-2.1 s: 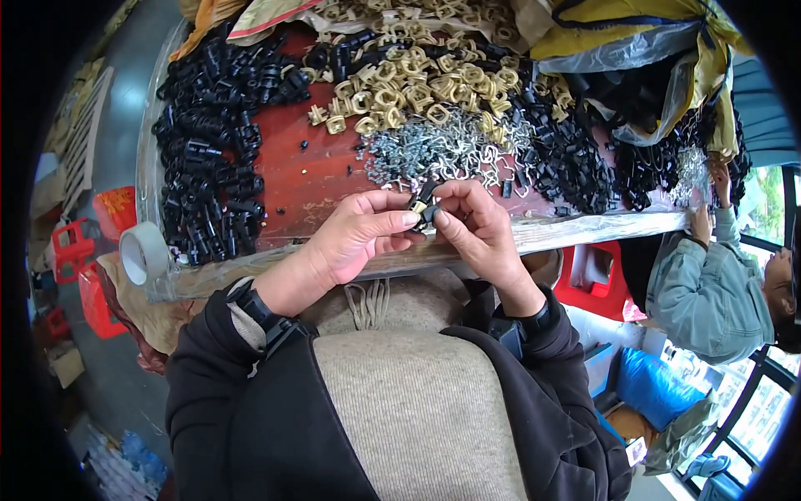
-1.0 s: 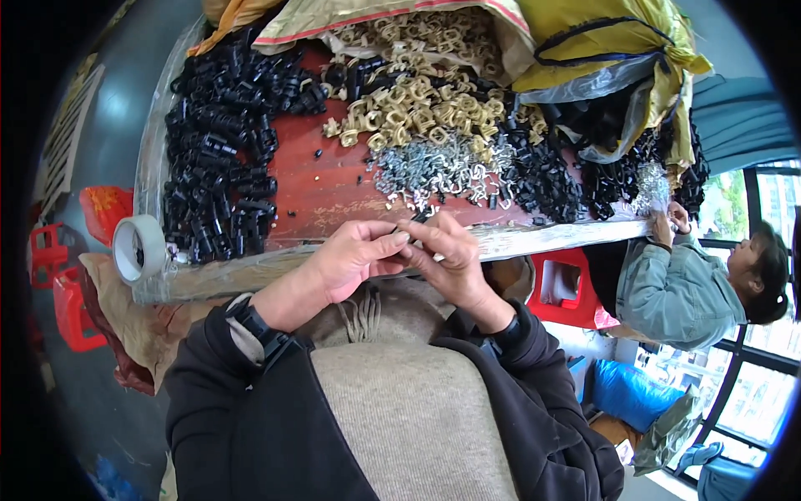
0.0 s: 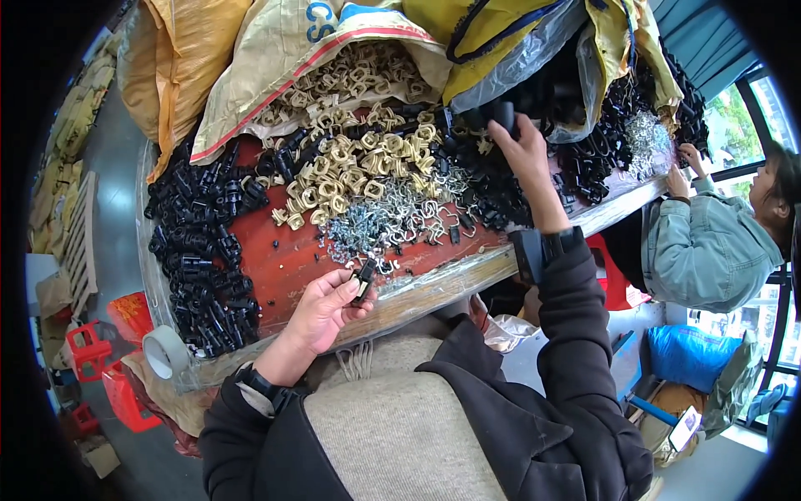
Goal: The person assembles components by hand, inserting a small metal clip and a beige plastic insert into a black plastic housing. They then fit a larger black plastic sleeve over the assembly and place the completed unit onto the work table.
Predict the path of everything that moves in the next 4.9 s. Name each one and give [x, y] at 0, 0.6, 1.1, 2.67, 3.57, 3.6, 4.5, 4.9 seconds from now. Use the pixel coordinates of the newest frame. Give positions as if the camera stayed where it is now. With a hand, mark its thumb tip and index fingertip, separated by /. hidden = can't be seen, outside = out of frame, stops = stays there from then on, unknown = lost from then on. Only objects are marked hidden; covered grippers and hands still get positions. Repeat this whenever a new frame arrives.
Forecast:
black plastic housing with beige insert: [363, 278] [360, 301] [353, 251] [328, 295] [356, 313] [354, 315] [349, 302] [387, 308]
large black sleeve with strap: [502, 118] [568, 192] [376, 261] [369, 292] [386, 309] [384, 311] [386, 311] [409, 312]
left hand: [353, 281]/[366, 276] [346, 305]/[355, 297] [342, 257]/[348, 251] [318, 303]/[324, 289] [349, 315]/[356, 303] [348, 319]/[356, 306] [357, 299]/[359, 272] [387, 301]/[384, 269]
right hand: [494, 128]/[510, 119] [573, 196]/[558, 172] [399, 237]/[377, 229] [382, 304]/[364, 274] [389, 327]/[372, 286] [388, 330]/[370, 289] [386, 344]/[362, 278] [416, 350]/[364, 286]

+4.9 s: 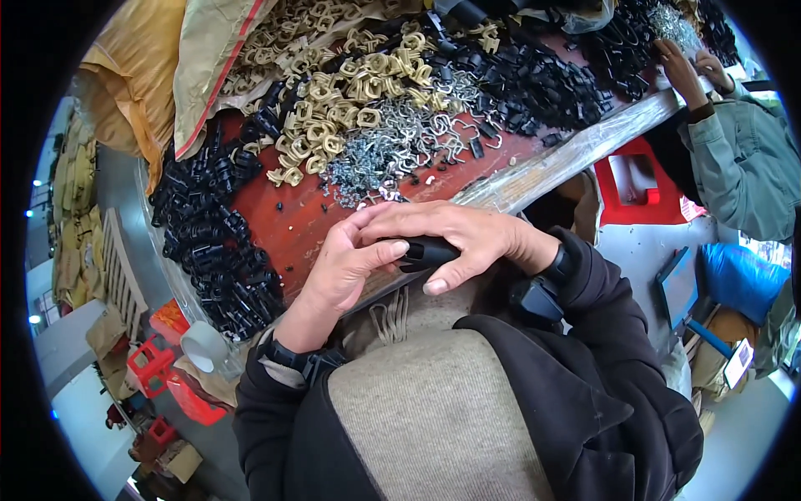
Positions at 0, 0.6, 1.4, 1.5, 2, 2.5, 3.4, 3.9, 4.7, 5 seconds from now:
black plastic housing with beige insert: [403, 253] [357, 286] hidden hidden hidden hidden hidden hidden hidden hidden
large black sleeve with strap: [429, 253] [397, 292] [389, 317] [406, 311] [432, 298] hidden hidden hidden hidden hidden
black plastic housing: hidden hidden hidden hidden hidden hidden [302, 251] [317, 249] [336, 229] [341, 216]
left hand: [402, 244]/[397, 208] [338, 205]/[366, 188] [367, 241]/[404, 219] [389, 241]/[424, 218] [426, 223]/[449, 211] [258, 176]/[242, 158] [302, 255]/[302, 221] [312, 250]/[317, 222] [359, 226]/[356, 218] [362, 213]/[360, 209]
right hand: [440, 301]/[369, 233] [409, 304]/[351, 258] [397, 322]/[366, 281] [418, 319]/[383, 277] [440, 297]/[405, 259] [561, 254]/[560, 229] [363, 201]/[366, 194] [369, 205]/[367, 196] [360, 208]/[366, 213] [358, 201]/[357, 203]

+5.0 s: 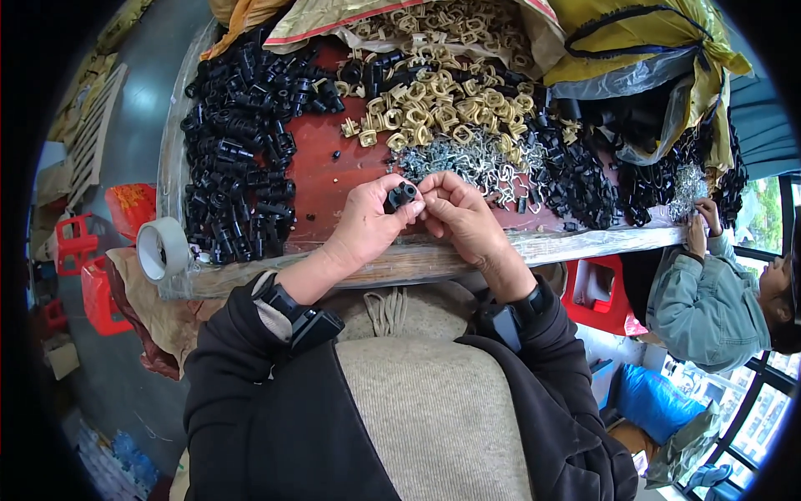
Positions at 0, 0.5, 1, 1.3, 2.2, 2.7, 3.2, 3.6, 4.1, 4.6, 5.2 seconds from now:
black plastic housing: [399, 197] [383, 195] [388, 216] [389, 208] [390, 209] [409, 232] [434, 226] [435, 228] [412, 216] [421, 218] [447, 212]
small metal pin: [421, 198] [409, 197] [409, 211] [414, 200] hidden hidden hidden hidden hidden hidden hidden
bent metal clip: hidden hidden hidden hidden hidden hidden hidden hidden hidden [444, 217] [461, 221]
left hand: [420, 204]/[419, 200] [406, 199]/[406, 197] [405, 220]/[400, 209] [408, 211]/[401, 207] [411, 214]/[412, 228] [397, 224]/[418, 221] [428, 229]/[442, 228] [425, 233]/[436, 231] [404, 219]/[416, 217] [406, 222]/[420, 213] [432, 217]/[445, 208]
right hand: [426, 192]/[420, 193] [417, 198]/[412, 188] [416, 214]/[415, 199] [424, 212]/[429, 196] [418, 231]/[423, 228] [418, 246]/[418, 240] [436, 244]/[438, 237] [465, 220]/[471, 213] [487, 187]/[493, 187] [448, 230]/[451, 227] [471, 224]/[469, 229]

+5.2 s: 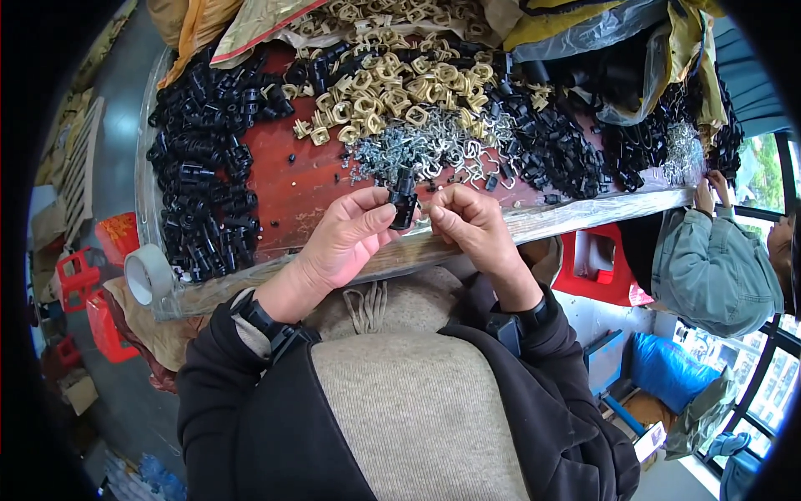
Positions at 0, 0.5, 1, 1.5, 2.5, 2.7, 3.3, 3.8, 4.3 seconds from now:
black plastic housing: [403, 200] [388, 218] [377, 225] [399, 211] [373, 214] [362, 214] [402, 217] [414, 205] [375, 213]
bent metal clip: [423, 208] [401, 225] [408, 215] [414, 207] hidden hidden hidden hidden hidden
beige plastic insert: hidden hidden hidden hidden [385, 229] [371, 232] [402, 227] [414, 212] [377, 219]
left hand: [386, 208]/[402, 196] [366, 219]/[387, 214] [362, 230]/[382, 228] [386, 223]/[400, 218] [358, 229]/[375, 218] [354, 230]/[370, 219] [387, 229]/[402, 221] [401, 210]/[412, 204] [359, 220]/[373, 210]
right hand: [433, 210]/[434, 215] [404, 232]/[411, 228] [392, 241]/[391, 238] [474, 153]/[480, 141] [393, 224]/[399, 219] [371, 231]/[381, 229] [406, 220]/[412, 220] [492, 185]/[496, 176] [472, 171]/[472, 163]

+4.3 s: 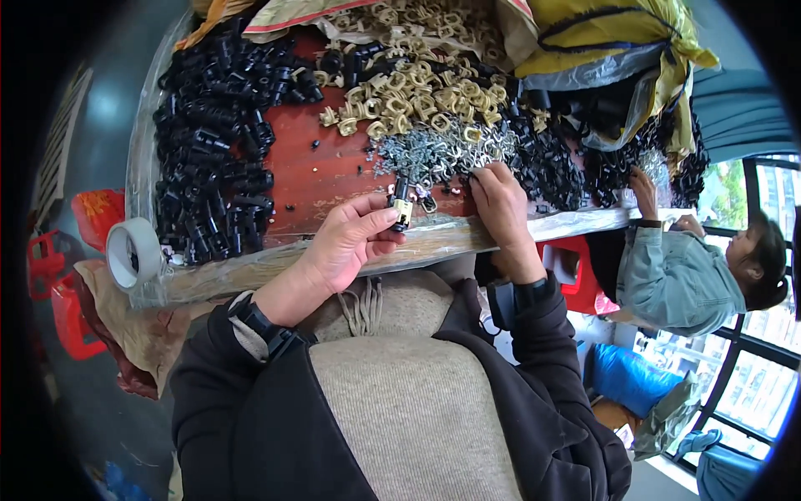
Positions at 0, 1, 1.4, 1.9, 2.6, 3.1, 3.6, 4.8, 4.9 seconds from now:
black plastic housing: [400, 205] [435, 201] [436, 203] [424, 225] [421, 202] [414, 218] [403, 235] [428, 229] [424, 230]
beige plastic insert: [402, 212] [433, 207] [432, 208] [413, 231] [416, 207] [407, 224] hidden hidden hidden
small black plastic button: hidden [452, 204] [444, 207] [423, 239] hidden hidden hidden hidden hidden
large black sleeve with strap: hidden hidden hidden hidden hidden [594, 151] [432, 246] [464, 248] [460, 249]
left hand: [387, 210]/[396, 203] [428, 205]/[431, 197] [425, 205]/[431, 202] [409, 229]/[421, 230] [415, 200]/[420, 194] [399, 218]/[407, 210] [406, 236]/[412, 219] [437, 223]/[440, 216] [434, 222]/[437, 216]
right hand: [478, 179]/[479, 172] [461, 201]/[454, 182] [445, 208]/[448, 192] [418, 247]/[431, 226] [567, 106]/[565, 89] [608, 148]/[607, 136] [441, 224]/[422, 222] [524, 217]/[469, 181] [516, 228]/[458, 185]

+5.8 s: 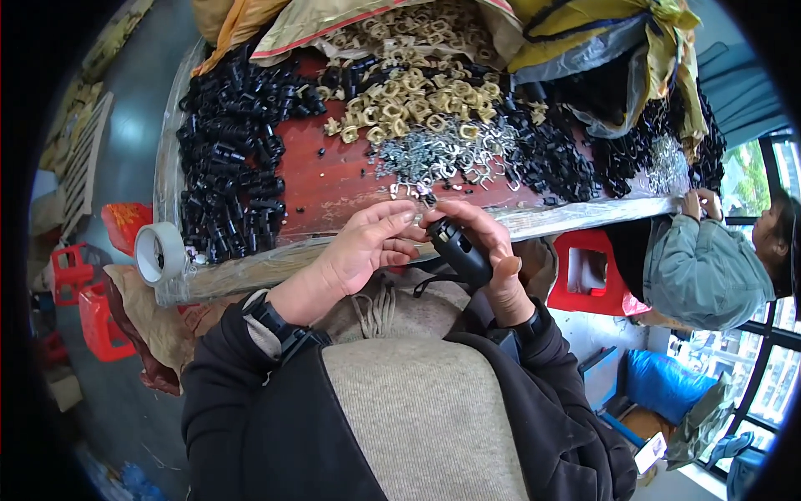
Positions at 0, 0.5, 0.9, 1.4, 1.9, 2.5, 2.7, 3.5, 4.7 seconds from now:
large black sleeve with strap: [462, 254] [509, 261] hidden hidden hidden hidden hidden hidden hidden
black plastic housing: hidden hidden hidden hidden hidden [321, 185] [317, 206] [326, 200] [359, 203]
left hand: [404, 213]/[416, 208] [431, 218]/[435, 211] [402, 212]/[411, 204] [315, 163]/[311, 135] [310, 115]/[315, 103] [311, 174]/[336, 170] [307, 196]/[336, 190] [313, 199]/[328, 192] [350, 204]/[364, 197]
right hand: [531, 266]/[440, 204] [558, 268]/[489, 232] [550, 263]/[554, 257] [455, 192]/[453, 186] [464, 202]/[463, 196] [395, 199]/[393, 193] [396, 194]/[395, 189] [386, 188]/[388, 182] [421, 193]/[420, 188]

